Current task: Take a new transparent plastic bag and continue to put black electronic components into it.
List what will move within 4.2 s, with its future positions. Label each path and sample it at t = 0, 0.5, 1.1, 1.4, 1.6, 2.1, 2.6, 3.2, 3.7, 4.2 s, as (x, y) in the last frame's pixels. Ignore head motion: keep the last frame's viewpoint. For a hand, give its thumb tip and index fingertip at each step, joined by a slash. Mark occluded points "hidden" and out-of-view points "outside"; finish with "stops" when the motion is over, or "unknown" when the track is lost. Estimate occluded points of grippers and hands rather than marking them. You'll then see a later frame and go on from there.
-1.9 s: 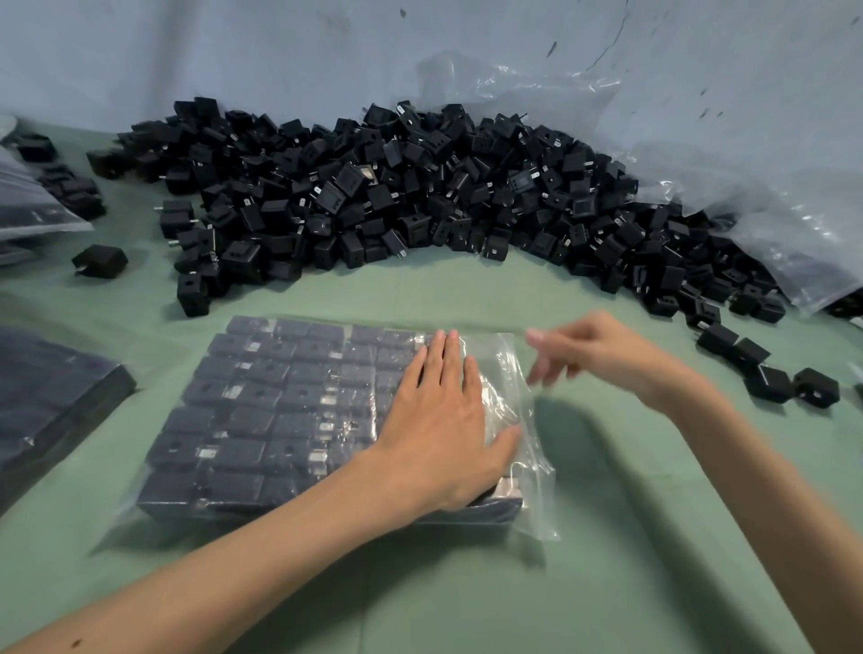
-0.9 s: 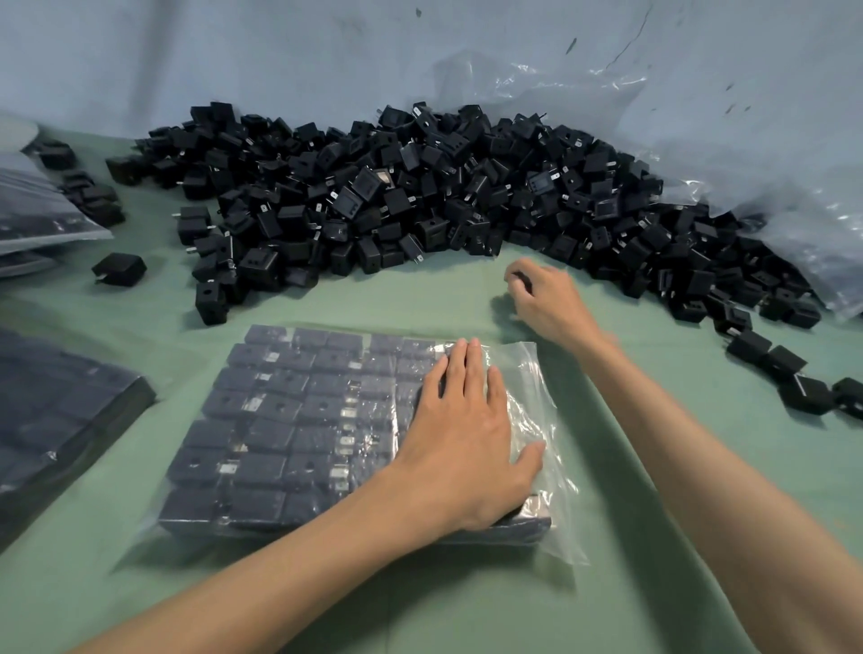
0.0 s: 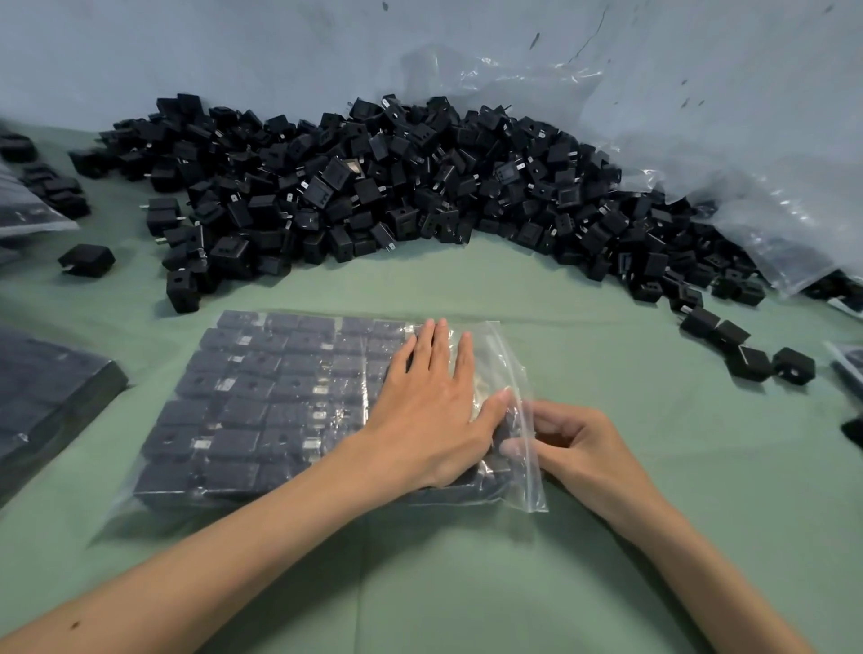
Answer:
black plug charger: (510, 434) (492, 441) hidden hidden hidden hidden hidden hidden hidden hidden
black plug charger: hidden hidden hidden hidden hidden hidden (444, 224) (447, 237) (479, 274) (547, 374)
right hand: (500, 444)/(486, 416) (508, 440)/(499, 401) (545, 391)/(520, 363) (511, 271)/(503, 257) (485, 246)/(488, 223) (428, 230)/(448, 203) (446, 236)/(444, 213) (456, 245)/(438, 217) (464, 280)/(462, 255) (522, 372)/(530, 356)

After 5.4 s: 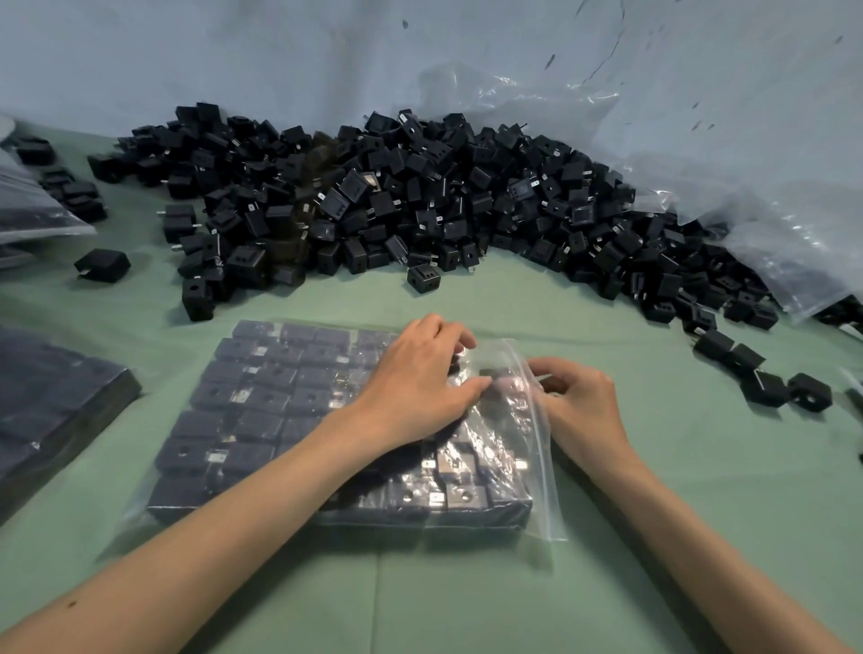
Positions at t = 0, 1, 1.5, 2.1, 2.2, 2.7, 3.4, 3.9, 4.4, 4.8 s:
black plug charger: (510, 398) (497, 420) (496, 432) (498, 439) (497, 439) (499, 443) hidden hidden hidden hidden
black plug charger: (423, 278) (423, 278) (423, 278) (423, 278) (423, 278) (423, 278) (421, 273) (420, 297) (540, 341) (525, 395)
left hand: (492, 374)/(477, 341) (473, 348)/(475, 332) (470, 367)/(474, 329) (490, 381)/(478, 331) (492, 381)/(477, 331) (489, 384)/(477, 336) stops
right hand: (492, 381)/(502, 371) (500, 424)/(475, 404) (508, 437)/(481, 421) (502, 439)/(489, 429) (510, 435)/(490, 425) (518, 460)/(482, 446) (425, 271)/(420, 246) (418, 301)/(413, 291) (531, 342)/(538, 329) (512, 402)/(516, 377)

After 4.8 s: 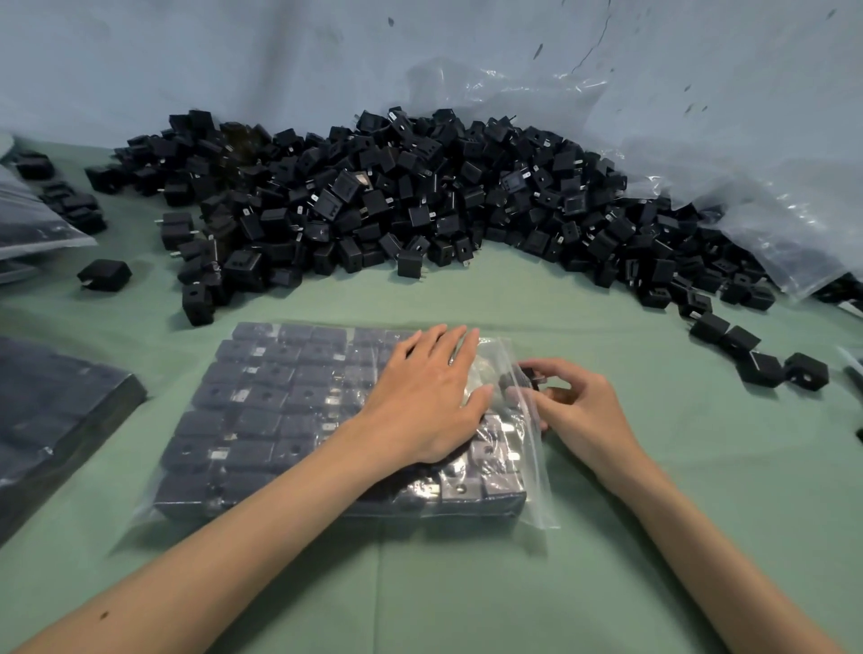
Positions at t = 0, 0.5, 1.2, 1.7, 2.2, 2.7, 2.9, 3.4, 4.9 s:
black plug charger: (519, 384) (504, 391) (497, 401) (493, 402) hidden hidden hidden hidden hidden
black plug charger: (410, 264) (410, 264) (410, 264) (410, 264) (410, 264) (409, 267) (419, 285) (543, 343) (495, 370)
left hand: (488, 379)/(475, 319) (490, 375)/(474, 318) (484, 362)/(472, 319) (484, 365)/(473, 323) (487, 369)/(475, 333) (489, 373)/(477, 336) (489, 371)/(475, 336) (490, 373)/(477, 330) (489, 367)/(473, 311)
right hand: (507, 392)/(511, 367) (493, 394)/(491, 367) (476, 402)/(465, 390) (542, 420)/(490, 402) (419, 245)/(395, 235) (428, 265)/(409, 259) (427, 285)/(407, 271) (542, 339)/(528, 328) (472, 377)/(456, 351)

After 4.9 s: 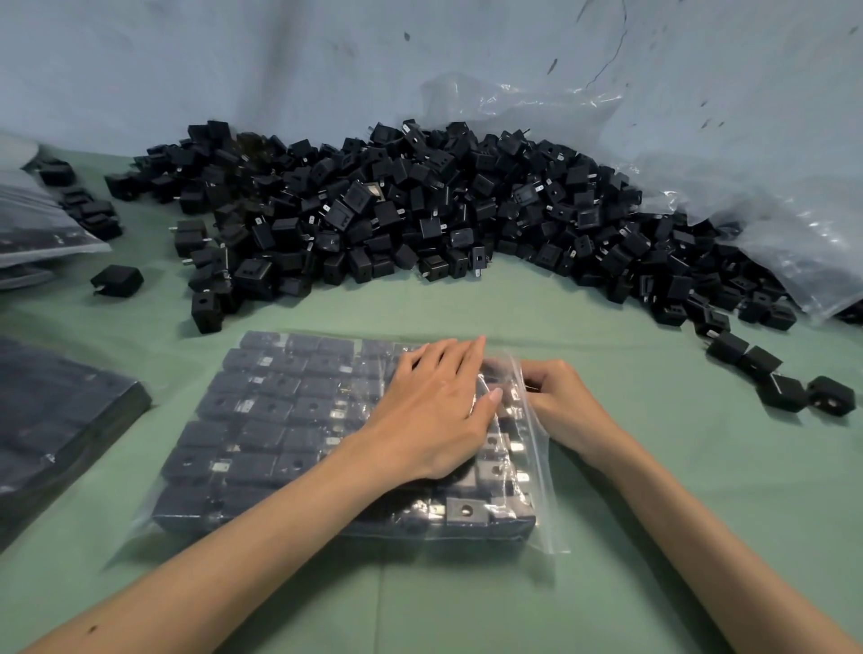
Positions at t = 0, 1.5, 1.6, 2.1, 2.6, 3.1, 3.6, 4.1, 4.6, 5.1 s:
black plug charger: (479, 258) (479, 258) (479, 258) (479, 258) (479, 258) (479, 258) (486, 270) (493, 282) (548, 383) (511, 376)
left hand: (498, 383)/(483, 325) (475, 365)/(476, 343) (476, 366)/(475, 344) (479, 370)/(477, 342) (488, 378)/(482, 350) (496, 387)/(501, 345) (493, 390)/(507, 361) (496, 389)/(500, 348) (501, 389)/(490, 324) (503, 387)/(484, 311)
right hand: (480, 393)/(465, 365) (488, 379)/(473, 378) (492, 363)/(483, 381) (496, 398)/(473, 375) (492, 403)/(473, 393) (556, 360)/(527, 367) (445, 273)/(433, 245) (491, 290)/(482, 282) (539, 389)/(533, 359) (500, 385)/(520, 369)

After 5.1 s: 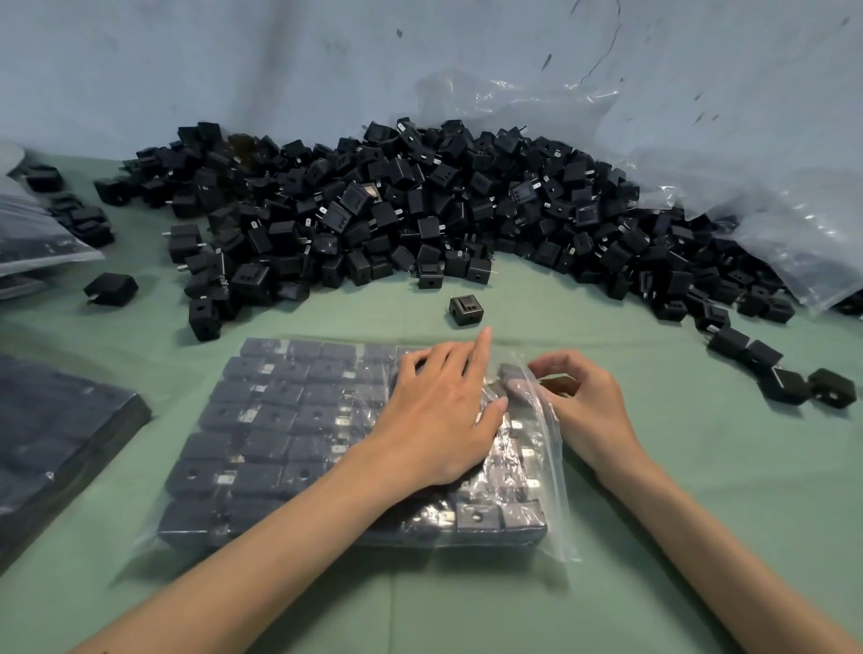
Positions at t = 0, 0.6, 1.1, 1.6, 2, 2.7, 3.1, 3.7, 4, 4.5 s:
black plug charger: (516, 378) (506, 370) (499, 371) (492, 381) hidden hidden hidden hidden hidden hidden
black plug charger: (465, 310) (465, 310) (465, 310) (465, 310) (465, 310) (525, 307) (568, 370) (534, 369) (537, 365) (535, 372)
left hand: (508, 389)/(488, 313) (504, 384)/(495, 364) (499, 384)/(489, 373) (495, 369)/(498, 342) (505, 388)/(510, 346) (505, 394)/(510, 350) (500, 349)/(493, 337) (512, 344)/(492, 368) (513, 338)/(493, 368) (514, 351)/(509, 363)
right hand: (505, 386)/(524, 370) (494, 380)/(514, 373) (494, 378)/(516, 367) (506, 378)/(497, 368) (553, 418)/(501, 400) (511, 302)/(506, 285) (556, 382)/(548, 361) (502, 382)/(519, 358) (500, 370)/(520, 349) (522, 392)/(519, 362)

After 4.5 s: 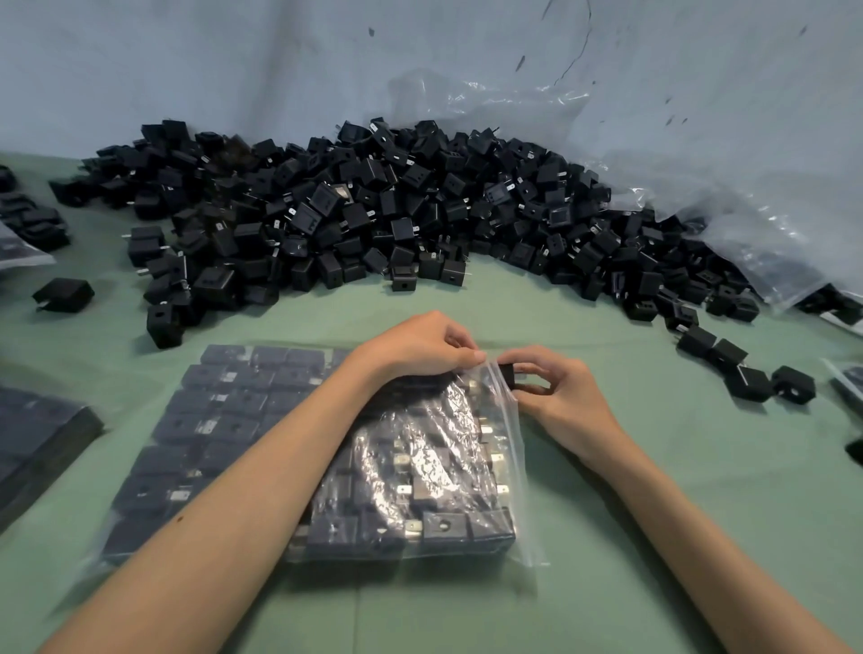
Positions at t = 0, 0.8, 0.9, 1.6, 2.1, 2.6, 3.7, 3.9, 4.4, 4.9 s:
black plug charger: (503, 376) (500, 366) (502, 367) (490, 359) (495, 362) (503, 371) (489, 357) (487, 358) (489, 359) (494, 360)
left hand: (486, 354)/(481, 366) (479, 346)/(476, 358) (480, 343)/(476, 357) (493, 334)/(492, 358) (500, 337)/(492, 357) (500, 336)/(493, 355) (492, 337)/(469, 367) (486, 339)/(480, 363) (493, 343)/(471, 365) (511, 345)/(488, 366)
right hand: (494, 396)/(490, 366) (484, 375)/(476, 355) (490, 377)/(481, 356) (478, 354)/(491, 345) (464, 348)/(493, 355) (451, 372)/(480, 352) (459, 353)/(480, 360) (464, 350)/(480, 359) (465, 358)/(484, 354) (475, 366)/(486, 363)

